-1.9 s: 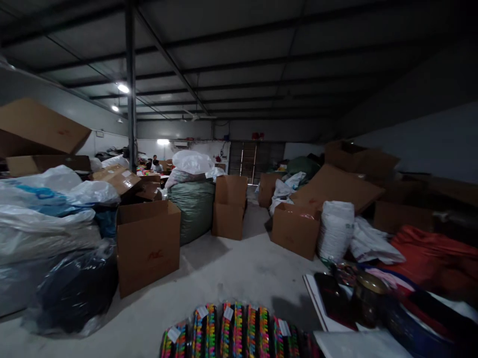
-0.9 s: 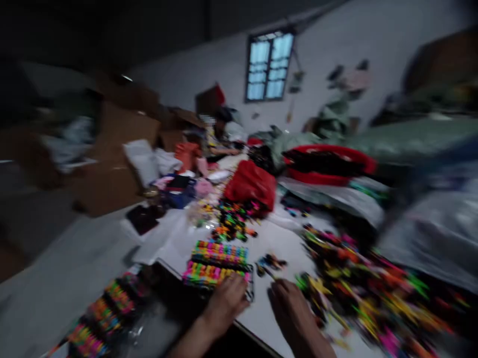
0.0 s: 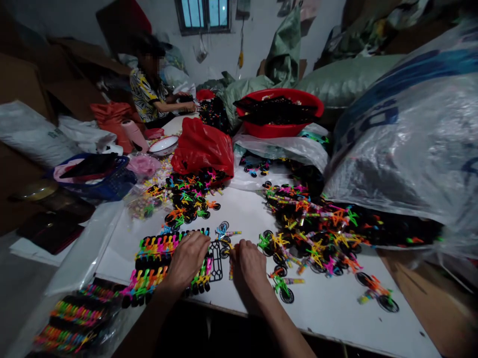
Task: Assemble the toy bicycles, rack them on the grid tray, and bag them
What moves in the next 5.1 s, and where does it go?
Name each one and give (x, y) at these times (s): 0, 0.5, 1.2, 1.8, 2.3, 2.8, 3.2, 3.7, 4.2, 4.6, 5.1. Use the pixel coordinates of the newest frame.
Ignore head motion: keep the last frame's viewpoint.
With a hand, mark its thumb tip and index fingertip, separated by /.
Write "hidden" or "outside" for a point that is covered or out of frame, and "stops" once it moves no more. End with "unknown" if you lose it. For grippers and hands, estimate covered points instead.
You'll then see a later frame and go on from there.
black grid tray of toy bicycles: (175, 265) (176, 265) (173, 265) (176, 265) (181, 263) (185, 260) (183, 264) (178, 264) (181, 262) (176, 265) (179, 266)
yellow toy bicycle: (235, 255) (234, 224) (217, 244) (214, 236) hidden hidden hidden hidden hidden hidden hidden
blue toy bicycle: hidden hidden hidden hidden hidden hidden hidden (245, 245) (235, 260) (218, 261) (221, 272)
yellow toy bicycle: hidden hidden hidden hidden hidden hidden hidden hidden hidden (280, 253) (283, 241)
right hand: (239, 248)/(241, 248) (242, 233)/(243, 234) (215, 248)/(212, 247) (213, 248)/(211, 250) unknown

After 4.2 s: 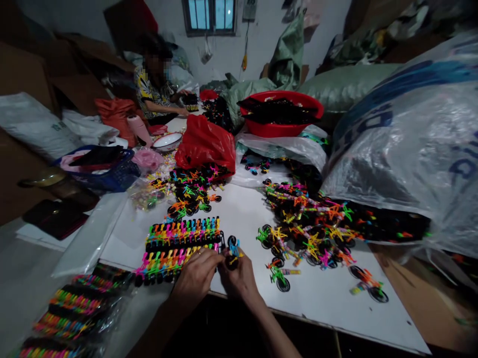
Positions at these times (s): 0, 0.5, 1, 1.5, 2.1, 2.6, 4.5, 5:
black grid tray of toy bicycles: (181, 251) (182, 250) (184, 255) (185, 248) (192, 250) (193, 254) (149, 267) (149, 267)
blue toy bicycle: (233, 251) (218, 250) (221, 258) (219, 260) hidden hidden hidden hidden
yellow toy bicycle: hidden (276, 242) (279, 231) (229, 234) (227, 229) (223, 227) hidden hidden
orange toy bicycle: hidden hidden hidden (272, 237) (276, 237) (236, 252) hidden hidden
clear plastic bag: (146, 194) (146, 194) (146, 194) (146, 194) (146, 194) (146, 194) (147, 211) (121, 239)
left hand: (213, 262)/(225, 261) (218, 265)/(225, 261) (215, 271)/(222, 266) (223, 240)/(230, 235) (222, 242)/(227, 242) (219, 248)/(224, 244) (127, 215)/(124, 220) (95, 214)/(101, 222)
right hand: (223, 260)/(223, 260) (223, 264)/(217, 263) (277, 236)/(277, 241) (227, 243)/(222, 241) (276, 247)/(272, 245) (233, 254)/(231, 255) unknown

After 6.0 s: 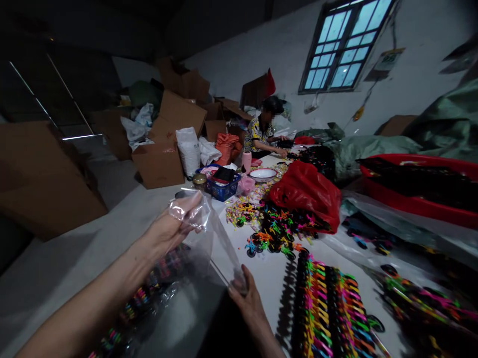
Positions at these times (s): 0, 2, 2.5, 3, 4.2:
black grid tray of toy bicycles: (330, 308) (330, 308) (330, 308) (330, 308) outside
clear plastic bag: (205, 239) hidden hidden (278, 221) (321, 279)

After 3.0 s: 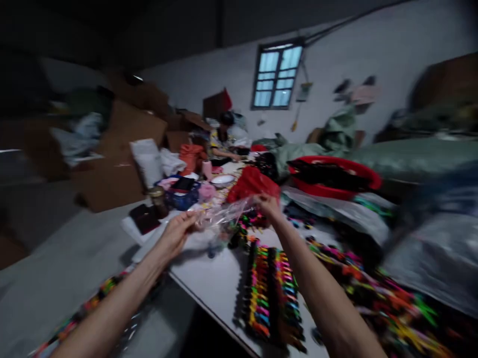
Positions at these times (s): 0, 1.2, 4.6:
black grid tray of toy bicycles: (273, 296) (253, 324) (262, 322)
clear plastic bag: (223, 219) (260, 261) (266, 294)
left hand: (203, 221)/(203, 219) (238, 254)/(235, 269) (227, 248)/(228, 246)
right hand: (257, 193)/(255, 205) (282, 272)/(276, 284) (282, 335)/(278, 322)

